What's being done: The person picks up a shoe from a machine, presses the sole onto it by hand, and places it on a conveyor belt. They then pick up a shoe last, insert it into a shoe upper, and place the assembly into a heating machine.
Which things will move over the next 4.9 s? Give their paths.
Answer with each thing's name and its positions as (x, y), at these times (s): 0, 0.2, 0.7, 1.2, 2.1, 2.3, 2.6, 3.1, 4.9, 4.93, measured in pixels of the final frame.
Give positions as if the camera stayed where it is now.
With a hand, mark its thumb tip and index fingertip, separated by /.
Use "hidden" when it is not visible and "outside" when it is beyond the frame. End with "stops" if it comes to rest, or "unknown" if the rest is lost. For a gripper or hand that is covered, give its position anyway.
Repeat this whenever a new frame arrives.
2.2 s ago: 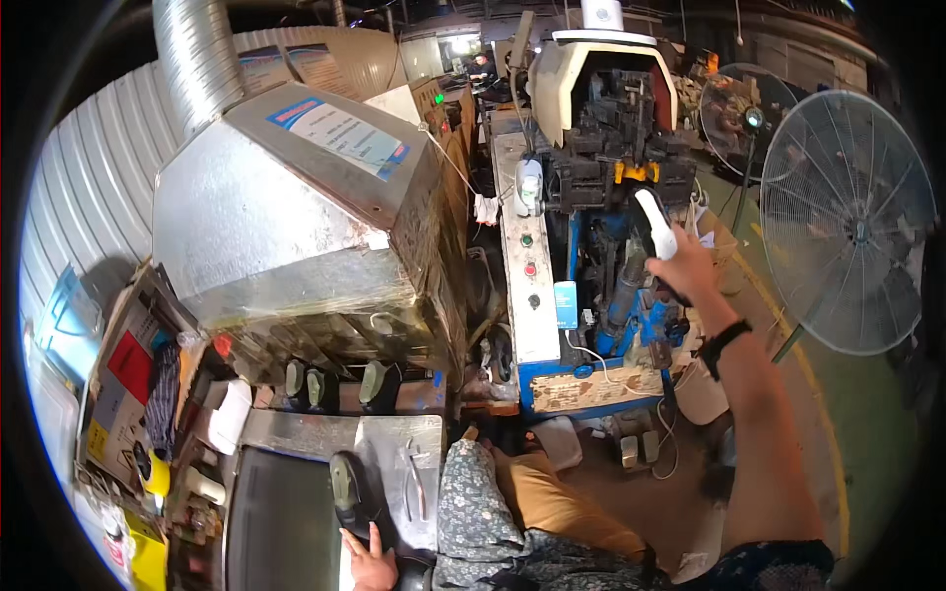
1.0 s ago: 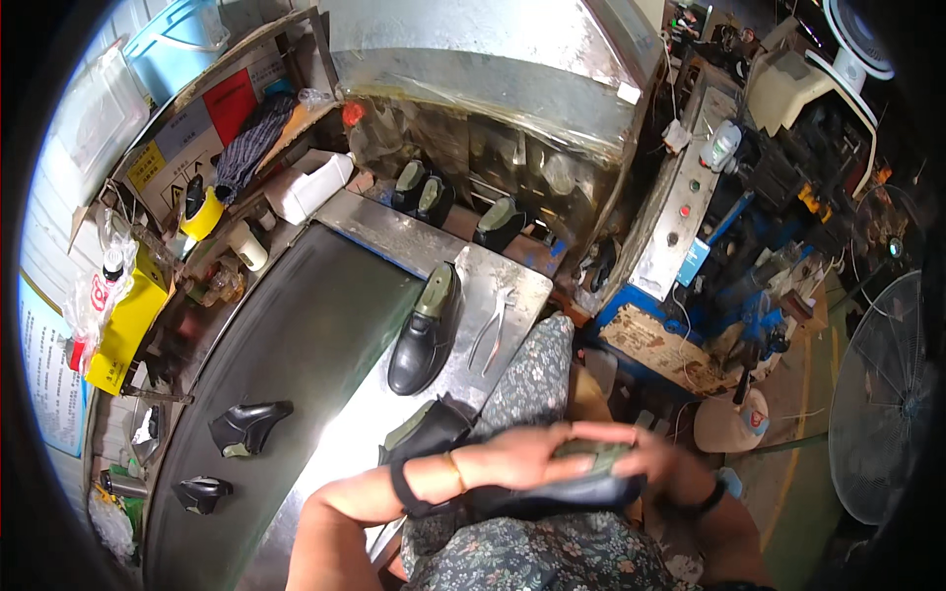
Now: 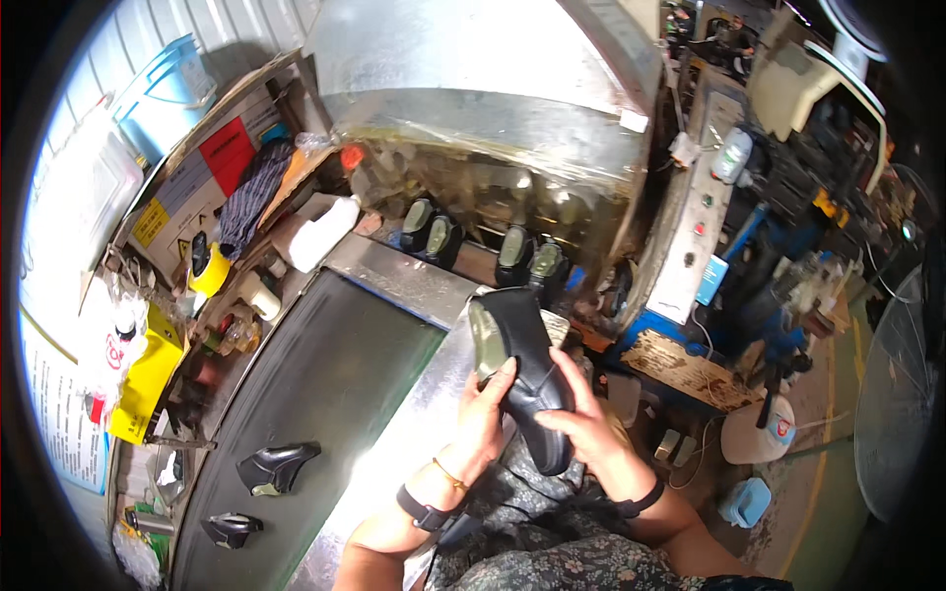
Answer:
black shoe on green last: (525, 372) (571, 391) (554, 450) (549, 456) (832, 267) (815, 264) (589, 439) (538, 465) (511, 468) (516, 466)
left hand: (507, 367)/(508, 360) (549, 369)/(549, 350) (530, 407)/(527, 399) (562, 447)/(522, 400) (551, 469)/(557, 466) (560, 446)/(563, 441) (547, 380)/(584, 379) (521, 426)/(507, 437) (470, 413)/(486, 412) (478, 413)/(490, 408)
right hand: (541, 422)/(552, 355) (581, 467)/(605, 400) (536, 499)/(584, 433) (530, 511)/(578, 445) (822, 276)/(836, 248) (807, 302)/(829, 263) (600, 486)/(636, 413) (539, 472)/(569, 437) (512, 528)/(529, 462) (518, 524)/(535, 457)

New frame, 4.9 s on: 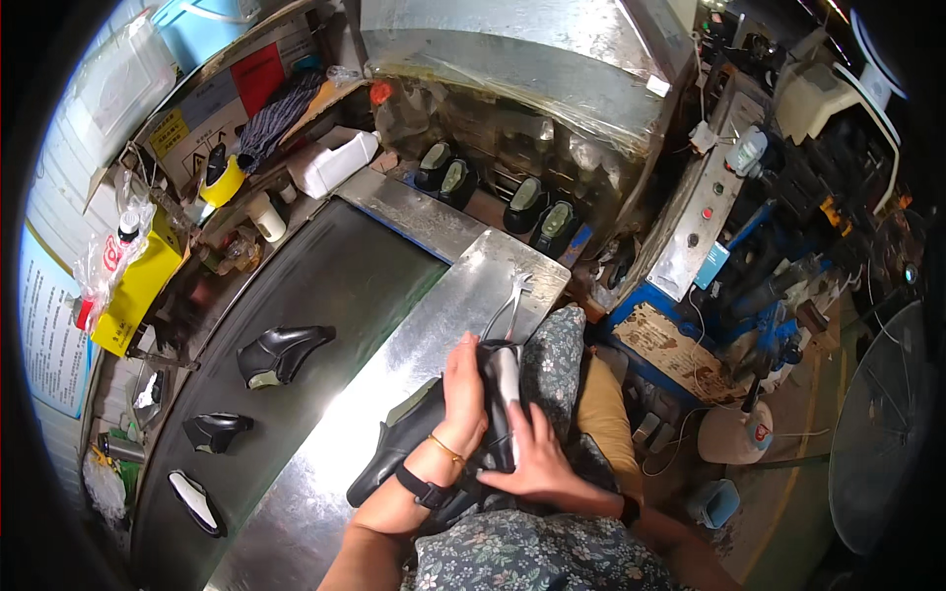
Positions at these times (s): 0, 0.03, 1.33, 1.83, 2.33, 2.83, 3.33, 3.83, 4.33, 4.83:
black shoe on green last: (500, 402) (505, 399) (833, 269) (828, 266) (829, 239) (839, 228) (844, 246) stops
black shoe on green last: (396, 440) (396, 440) (396, 440) (396, 440) (406, 436) (415, 431) (424, 426) (488, 349) (515, 396) (537, 403)
left hand: (467, 336)/(482, 341) (476, 336)/(487, 337) (617, 412)/(631, 423) (697, 472)/(703, 471) (607, 415)/(607, 400) (475, 399)/(447, 371) (428, 478)/(385, 422) (505, 391)/(472, 331) (535, 372)/(516, 317) (554, 354)/(546, 316)
right hand: (492, 471)/(517, 401) (499, 465)/(524, 396) (824, 285)/(839, 260) (808, 278)/(826, 251) (810, 252)/(824, 230) (819, 240)/(831, 221) (722, 318)/(721, 306) (554, 327)/(555, 296) (532, 349)/(531, 320) (570, 383)/(563, 373)

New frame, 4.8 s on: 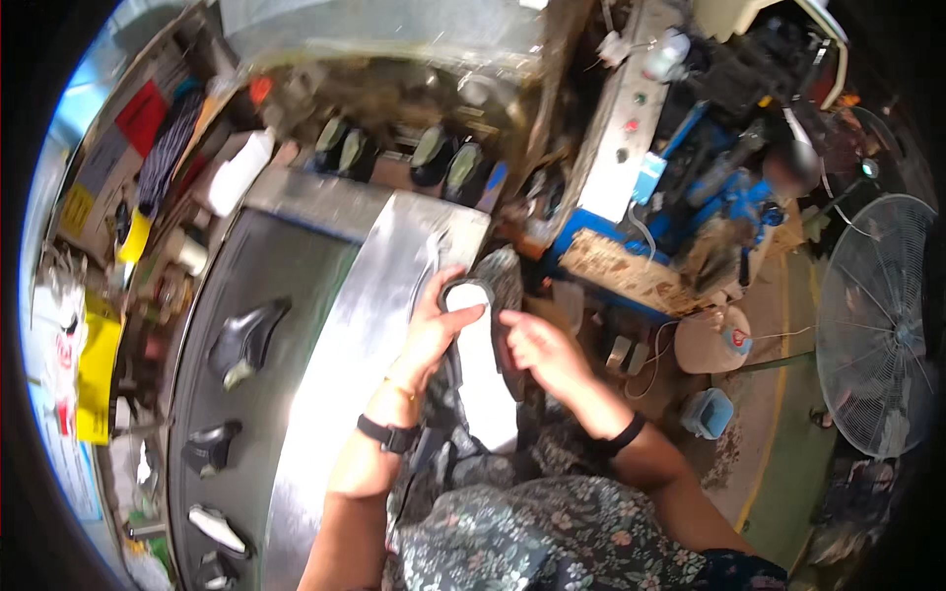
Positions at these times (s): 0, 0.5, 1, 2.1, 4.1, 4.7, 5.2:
black shoe on green last: (798, 145) (798, 145) (798, 145) (470, 426) (808, 175) (811, 166) (803, 162)
black shoe on green last: (480, 366) (475, 357) (336, 339) (360, 355) (393, 160) stops
left hand: (480, 314)/(465, 274) (472, 381)/(439, 340) (356, 409)/(333, 370) (396, 410)/(372, 381) (463, 387)/(468, 381) (507, 385)/(511, 375) (484, 386)/(481, 370)
right hand: (508, 340)/(502, 328) (495, 349)/(496, 330) (702, 182)/(706, 168) (527, 412)/(501, 395) (781, 198)/(790, 163) (784, 194)/(792, 155) (751, 189)/(769, 157)

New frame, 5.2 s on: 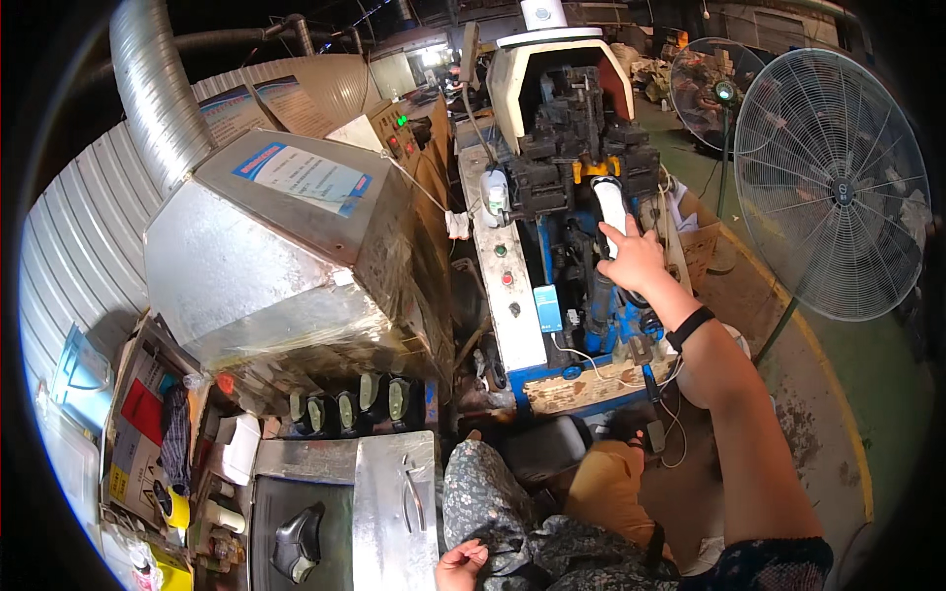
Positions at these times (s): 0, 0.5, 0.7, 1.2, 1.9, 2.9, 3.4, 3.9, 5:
black shoe on green last: (612, 222) (597, 187) (602, 179) (608, 209) stops
black shoe on green last: (297, 542) (297, 542) (297, 542) (288, 554) (419, 548) (469, 551) (478, 551) (479, 546) (454, 547)
left hand: (482, 552)/(477, 542) (445, 561)/(436, 550) (364, 550)/(364, 548) (342, 546)/(332, 543) (441, 574)/(418, 543) (463, 519)/(436, 497) (463, 522)/(453, 508) (466, 514)/(458, 499) (473, 573)/(449, 558)
right hand: (605, 271)/(604, 228) (608, 207)/(602, 180) (617, 189)/(612, 168) (614, 446)/(612, 442) (417, 471)/(413, 455) (499, 526)/(494, 517) (492, 532)/(504, 534) (500, 543)/(499, 523) (473, 545)/(474, 519)

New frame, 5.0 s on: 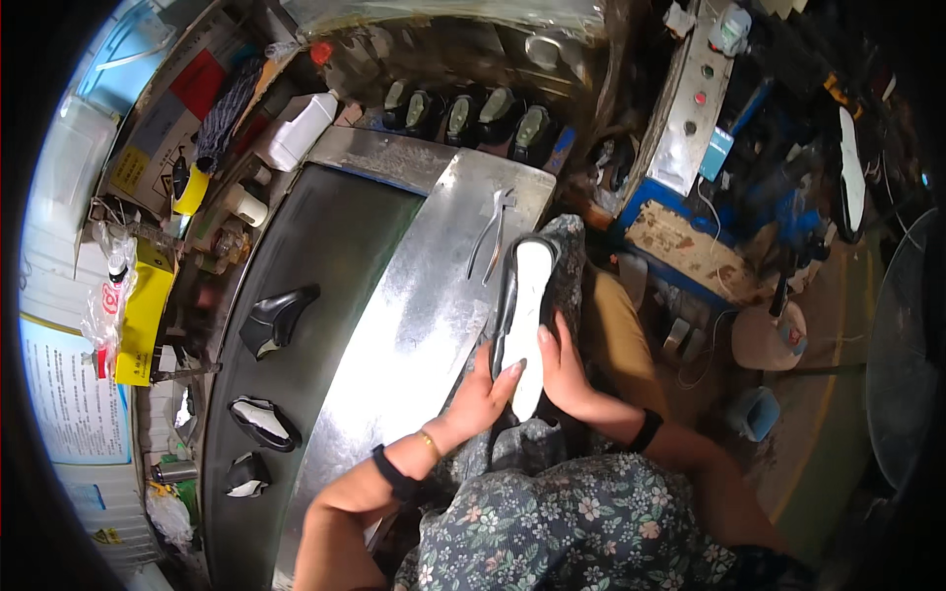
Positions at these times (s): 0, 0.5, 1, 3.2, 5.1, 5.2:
black shoe on green last: (848, 173) (848, 173) (850, 164) (571, 343) (845, 146) (844, 145)
black shoe on green last: (523, 325) (422, 278) (429, 287) (429, 246) hidden hidden
left hand: (518, 369)/(497, 334) (438, 351)/(407, 316) (487, 370)/(480, 342) (466, 293)/(425, 250) (529, 358)/(536, 352) (533, 360)/(540, 350)
right hand: (538, 333)/(551, 303) (754, 182)/(745, 172) (836, 201)/(859, 172) (542, 331)/(525, 342) (824, 178)/(844, 148) (825, 179)/(844, 148)

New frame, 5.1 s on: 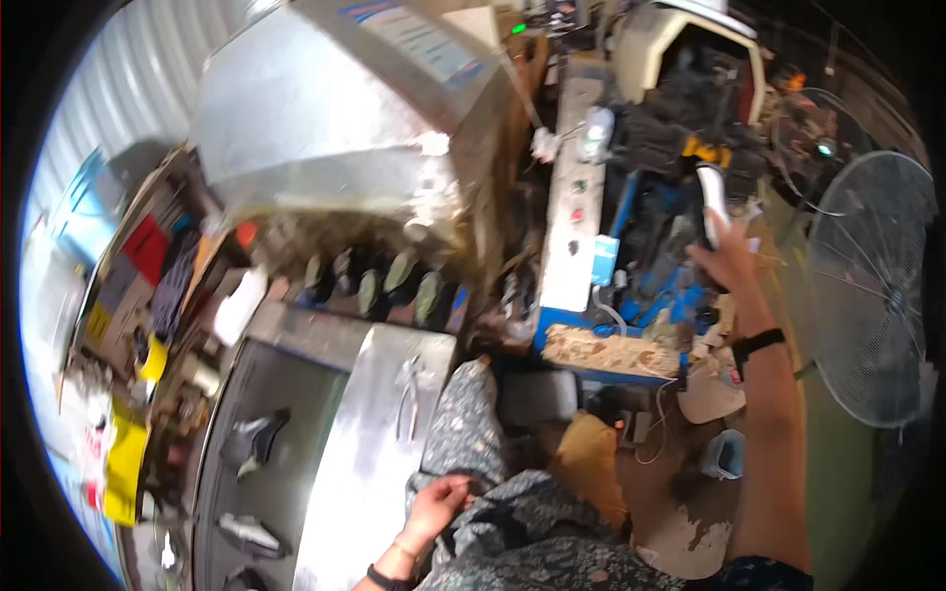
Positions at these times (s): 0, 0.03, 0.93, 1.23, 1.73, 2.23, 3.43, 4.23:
black shoe on green last: (432, 297) (432, 297) (432, 297) (432, 297) (424, 296) (395, 295) stops
black shoe on green last: (711, 207) (710, 206) (729, 197) stops
black shoe on green last: (401, 278) (401, 278) (401, 278) (408, 258) hidden hidden hidden hidden
black shoe on green last: (254, 440) (254, 440) (254, 440) (254, 440) (254, 440) (257, 435) (470, 481) (475, 481)
left hand: (463, 493)/(469, 486) (467, 494)/(472, 485) (379, 405)/(368, 390) (383, 409)/(373, 394) (379, 407)/(369, 391) (269, 431)/(234, 439) (467, 451)/(439, 419) (464, 447)/(453, 424)
right hand: (699, 247)/(712, 207) (699, 247)/(712, 207) (403, 323)/(394, 287) (410, 280)/(408, 259) (419, 316)/(442, 274) (490, 363)/(488, 355) (465, 439)/(448, 423) (478, 458)/(490, 462)

